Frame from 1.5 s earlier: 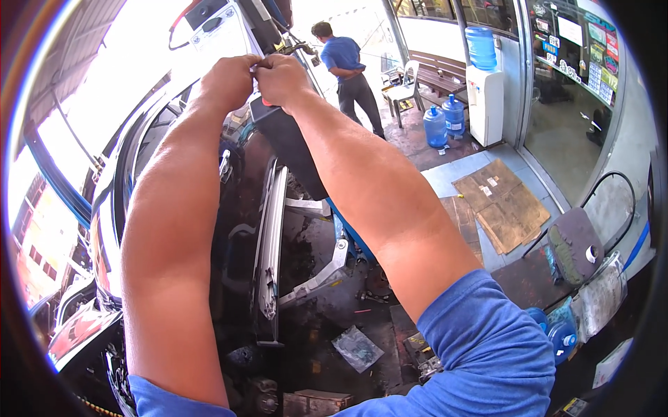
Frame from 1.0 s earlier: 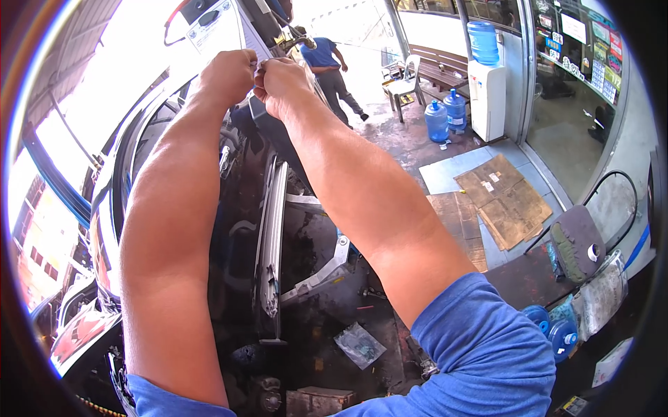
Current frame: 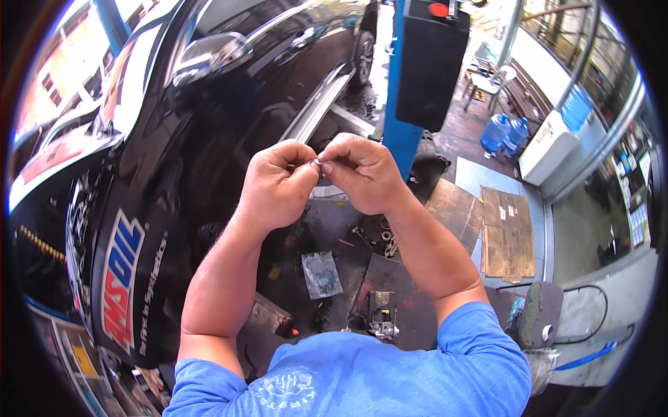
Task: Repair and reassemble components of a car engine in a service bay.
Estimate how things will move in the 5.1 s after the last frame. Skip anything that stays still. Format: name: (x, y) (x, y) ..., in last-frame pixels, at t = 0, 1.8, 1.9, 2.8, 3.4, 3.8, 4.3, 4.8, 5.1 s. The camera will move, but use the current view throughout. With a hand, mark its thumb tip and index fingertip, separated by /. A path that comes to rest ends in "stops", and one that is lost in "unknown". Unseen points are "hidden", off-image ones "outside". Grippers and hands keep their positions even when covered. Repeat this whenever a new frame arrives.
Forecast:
metal socket extension bar: hidden (83, 297) (76, 292) (76, 270) (84, 268) (81, 269) (82, 270) (79, 269) (77, 268)
left hand: (313, 164)/(317, 167) (78, 271)/(79, 272) (70, 267)/(72, 268) (64, 259)/(78, 247) (79, 263)/(83, 252) (79, 269)/(76, 252) stops
right hand: (323, 166)/(320, 163) (75, 270)/(70, 266) (70, 265)/(67, 261) (76, 258)/(77, 258) (73, 259)/(76, 261) (76, 263)/(76, 262) (77, 265)/(74, 268) (72, 262)/(70, 263) (74, 261)/(72, 260)

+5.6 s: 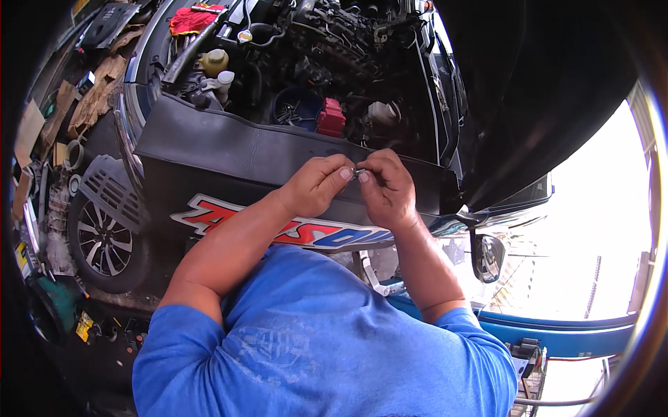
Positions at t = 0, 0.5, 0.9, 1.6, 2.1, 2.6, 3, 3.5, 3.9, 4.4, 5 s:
metal socket extension bar: (348, 174) (321, 140) (305, 122) hidden hidden (298, 103) (298, 108) (294, 95) (285, 100) (295, 101) (297, 104)
small steel bolt: (358, 173) (336, 141) (317, 122) (311, 107) (317, 103) (307, 98) (303, 107) (301, 87) (281, 66) (286, 73) (291, 80)
left hand: (349, 172)/(349, 181) (322, 146)/(322, 139) (302, 129)/(304, 121) (294, 119)/(300, 104) (302, 114)/(303, 102) (291, 102)/(295, 102) (292, 108)/(295, 108) (290, 91)/(301, 87) (270, 62)/(289, 64) (288, 70)/(296, 76) (286, 76)/(295, 79)
right hand: (362, 175)/(362, 168) (337, 144)/(337, 134) (317, 125)/(317, 116) (313, 110)/(316, 101) (317, 104)/(317, 101) (308, 101)/(307, 95) (305, 108)/(305, 107) (307, 108)/(305, 98) (289, 132)/(281, 148) (295, 117)/(285, 129) (300, 120)/(290, 126)

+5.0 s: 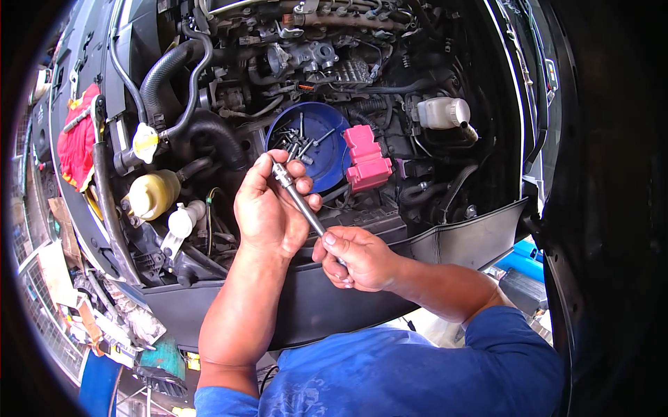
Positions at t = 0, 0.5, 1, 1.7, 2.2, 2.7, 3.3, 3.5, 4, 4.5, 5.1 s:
metal socket extension bar: (308, 213) (305, 208) (331, 137) (333, 89) (325, 111) (321, 112) (324, 98) (322, 101) (320, 91) (318, 87) (316, 83)
small steel bolt: (272, 161) (275, 142) (338, 91) hidden hidden hidden hidden hidden hidden hidden hidden
blue plastic bowl of bolts: (308, 146) (308, 146) (308, 146) (308, 146) (309, 147) (293, 151) stops
left hand: (260, 155)/(279, 155) (301, 183)/(313, 175) (340, 133)/(339, 122) (339, 102)/(341, 101) (285, 122)/(293, 104) (276, 120)/(282, 101) (331, 114)/(320, 101) (327, 119)/(319, 107) (329, 112)/(315, 99) (336, 106)/(318, 99) (335, 97)/(312, 86)
right hand: (325, 235)/(316, 259) (315, 241)/(323, 248) (346, 47)/(346, 55) (331, 70)/(327, 77) (326, 77)/(326, 76) (323, 76)/(323, 73) (319, 76)/(321, 77) (316, 80)/(318, 81) (328, 71)/(327, 74) (327, 43)/(315, 45) (327, 41)/(313, 41)

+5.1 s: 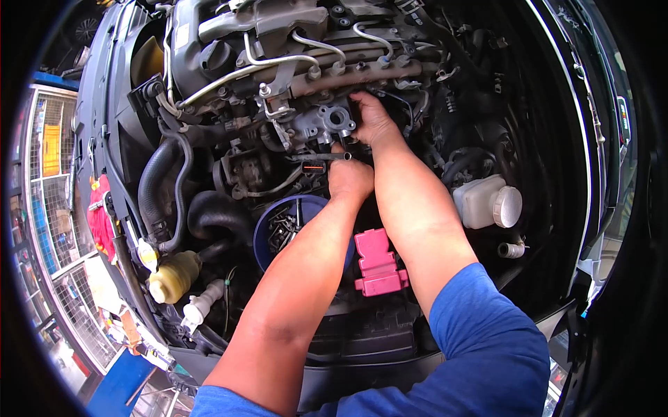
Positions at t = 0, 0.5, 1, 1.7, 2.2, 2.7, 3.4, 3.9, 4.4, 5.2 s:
left hand: (364, 162)/(338, 149) (365, 166)/(333, 144) (360, 167)/(326, 138) (361, 167)/(327, 141) (357, 169)/(325, 139) (361, 164)/(329, 135) (355, 165)/(329, 137) (354, 165)/(328, 139) (348, 164)/(327, 146) (348, 163)/(323, 146)
right hand: (349, 91)/(335, 91) (354, 84)/(331, 87) (355, 86)/(326, 90) (350, 85)/(320, 91) stops

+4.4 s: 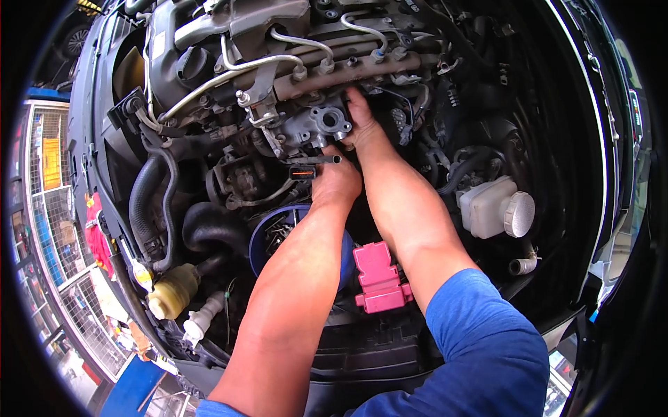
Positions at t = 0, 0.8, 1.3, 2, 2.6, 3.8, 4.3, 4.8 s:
left hand: (347, 167)/(325, 148) (346, 165)/(319, 148) (347, 164)/(316, 152) (346, 163)/(316, 153) (323, 181)/(321, 166) (345, 178)/(327, 169) (340, 170)/(324, 164) (338, 170)/(320, 166)

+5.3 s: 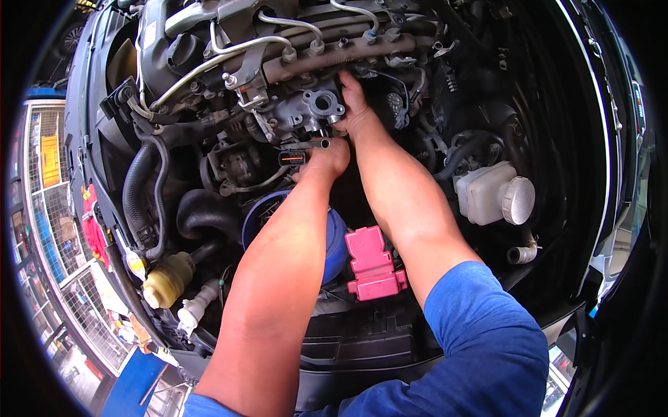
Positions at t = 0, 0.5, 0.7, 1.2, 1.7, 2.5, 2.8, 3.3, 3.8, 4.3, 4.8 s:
left hand: (332, 165)/(319, 153) (336, 150)/(319, 146) (339, 147)/(322, 148) (343, 147)/(324, 148) (346, 143)/(321, 146) (344, 142)/(319, 144) (344, 152)/(322, 150) (342, 149)/(324, 149) (321, 168)/(319, 153) (331, 162)/(323, 149) (363, 175)/(351, 158)
right hand: (338, 64)/(307, 72) (339, 64)/(309, 72) (340, 63)/(310, 72) (342, 64)/(312, 72) (344, 64)/(315, 70) (342, 64)/(313, 71) (342, 64)/(312, 72) (339, 64)/(309, 73) (336, 64)/(307, 75) (340, 68)/(327, 75) (365, 79)/(362, 88)

